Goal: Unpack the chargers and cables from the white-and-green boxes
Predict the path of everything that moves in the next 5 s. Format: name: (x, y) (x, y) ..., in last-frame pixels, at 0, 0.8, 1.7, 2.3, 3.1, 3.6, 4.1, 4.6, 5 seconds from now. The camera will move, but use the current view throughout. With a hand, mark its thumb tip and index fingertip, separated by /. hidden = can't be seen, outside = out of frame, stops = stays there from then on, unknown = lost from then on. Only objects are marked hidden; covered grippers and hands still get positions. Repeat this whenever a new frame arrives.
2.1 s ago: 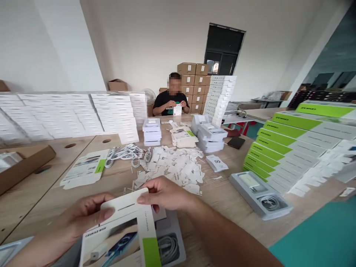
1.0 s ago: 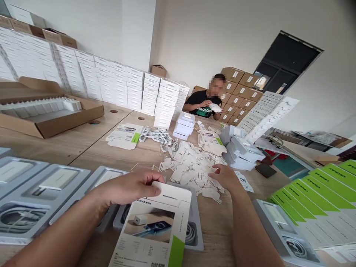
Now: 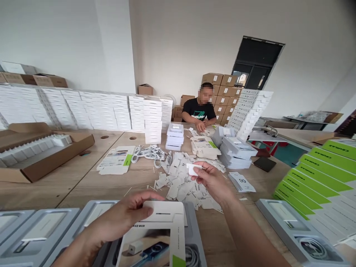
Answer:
white-and-green charger box: (153, 241) (154, 261) (156, 253) (153, 255) (145, 250) (147, 246) (154, 239) (153, 244) (147, 247)
small white hang tab: (194, 170) (158, 197) (156, 201) (155, 201) (150, 197) (153, 189) (177, 174) (154, 190) (151, 191)
left hand: (156, 206)/(163, 200) (152, 195)/(152, 216) (157, 198)/(157, 220) (157, 199)/(154, 220) (152, 193)/(155, 216) (147, 188)/(153, 210) (153, 201)/(154, 195) (149, 196)/(154, 190) (151, 200)/(155, 194)
right hand: (195, 165)/(193, 164) (174, 197)/(160, 197) (168, 194)/(165, 192) (167, 196)/(165, 198) (179, 179)/(181, 181) (160, 175)/(159, 175) (178, 178)/(176, 175) (171, 196)/(155, 197) (168, 199)/(152, 196)

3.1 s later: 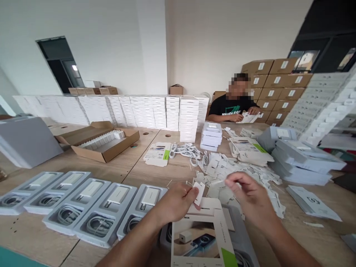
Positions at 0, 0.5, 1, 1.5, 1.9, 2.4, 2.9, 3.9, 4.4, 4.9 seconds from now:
white-and-green charger box: (199, 239) (200, 236) (206, 233) (207, 236) (200, 237) (205, 236) (203, 239) (200, 209) (207, 213) (207, 212)
small white hang tab: (199, 192) (200, 186) (227, 176) (203, 187) (200, 186) hidden hidden hidden hidden hidden
left hand: (202, 188)/(204, 211) (198, 182)/(201, 205) (203, 196)/(201, 191) (200, 190)/(202, 187) (203, 195)/(204, 190) (208, 204)/(206, 192) (205, 196)/(207, 193) (184, 171)/(219, 197) (197, 191)/(227, 205) (199, 193)/(227, 198)
right hand: (229, 181)/(230, 183) (207, 173)/(203, 173) (228, 179)/(225, 176) (221, 196)/(206, 193) (217, 198)/(202, 191) (219, 195)/(213, 178) (217, 193)/(214, 183) (235, 176)/(227, 167) (231, 184)/(231, 190) (226, 197)/(230, 194)

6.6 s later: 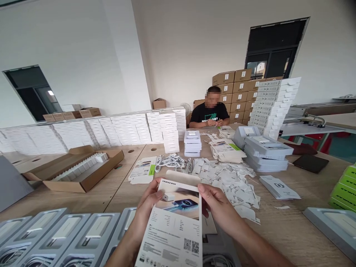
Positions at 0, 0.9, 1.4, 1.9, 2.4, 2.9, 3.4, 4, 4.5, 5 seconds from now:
white-and-green charger box: (175, 222) (179, 235) (178, 237) (174, 229) (178, 239) (176, 235) (167, 237) (176, 236) (176, 220) (172, 209)
small white hang tab: hidden hidden (195, 196) (187, 185) (191, 200) (193, 199) (188, 202) (189, 201) (183, 180) hidden
left hand: (165, 191)/(166, 181) (174, 206)/(181, 195) (175, 205)/(181, 190) (166, 194)/(171, 182) (175, 207)/(180, 195) (171, 207)/(178, 191) (167, 204)/(176, 196) (172, 208)/(177, 197) (168, 192)/(170, 184) (166, 185)/(159, 176)
right hand: (198, 186)/(190, 191) (196, 193)/(195, 196) (196, 200)/(201, 210) (203, 191)/(191, 187) (193, 199)/(188, 200) (197, 207)/(188, 200) (189, 206)/(184, 212) (192, 198)/(188, 205) (201, 184)/(190, 187) (203, 181)/(197, 175)

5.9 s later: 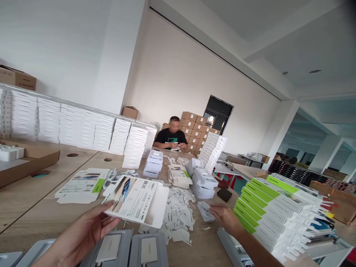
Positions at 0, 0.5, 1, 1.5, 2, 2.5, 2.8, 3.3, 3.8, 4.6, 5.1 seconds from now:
white-and-green charger box: (138, 201) (141, 206) (141, 202) (145, 204) (145, 213) (144, 223) (144, 230) (146, 219) (127, 208) (136, 198) (141, 231)
folded paper leaflet: (206, 208) (171, 196) (166, 192) hidden hidden hidden hidden hidden hidden hidden hidden
plastic tray with charger and cable: (236, 251) (236, 251) (236, 251) (236, 251) (236, 251) outside outside (185, 208) (156, 188) (151, 194) hidden
left hand: (115, 207)/(115, 194) (121, 209)/(123, 204) (120, 207)/(122, 203) (123, 208)/(113, 192) unknown
right hand: (211, 210)/(209, 211) (186, 198)/(180, 197) (176, 196)/(168, 191) (167, 205)/(170, 186) (198, 239)/(190, 215) outside/(228, 235) outside/(219, 239) (195, 211)/(197, 196) (160, 193)/(170, 178) (151, 204)/(163, 185) (161, 198)/(160, 187)

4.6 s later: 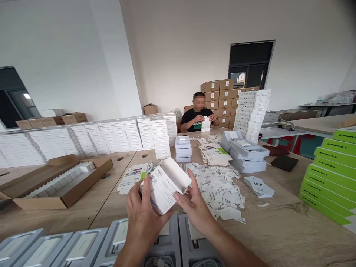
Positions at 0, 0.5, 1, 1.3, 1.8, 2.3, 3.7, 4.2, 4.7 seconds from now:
white-and-green charger box: (166, 185) (176, 215) (174, 222) (165, 225) (160, 238) (165, 244) (208, 170) outside (338, 129)
left hand: (167, 204)/(145, 177) (161, 207)/(153, 178) (157, 195)/(159, 187) (154, 197)/(157, 194) (160, 204)/(162, 203) (162, 208)/(163, 189) unknown
right hand: (180, 190)/(192, 169) (189, 182)/(187, 171) (184, 186)/(181, 185) (186, 184)/(180, 184) (182, 193)/(179, 198) (177, 206)/(179, 213) (221, 214)/(218, 162) outside (322, 145)/(313, 131)

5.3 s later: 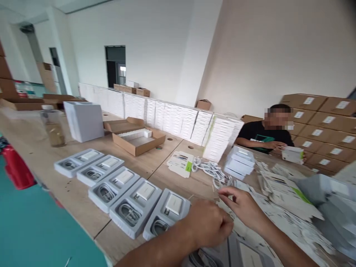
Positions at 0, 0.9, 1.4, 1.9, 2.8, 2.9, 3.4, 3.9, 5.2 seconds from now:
white-and-green charger box: (181, 162) (181, 162) (204, 234) (195, 247) outside outside outside outside outside
left hand: (230, 224)/(220, 227) (182, 162)/(202, 174) (226, 228)/(240, 229) (239, 230)/(244, 231) (239, 253)/(230, 250) (238, 255)/(231, 254) (246, 256)/(235, 253) (253, 261)/(238, 254) (247, 252)/(252, 240)
right hand: (221, 194)/(217, 195) (230, 175)/(225, 163) (265, 223)/(256, 201) (258, 246)/(257, 240) (259, 252)/(252, 265) (256, 253)/outside (257, 266)/outside (261, 259)/(255, 262) (267, 214)/(258, 213)

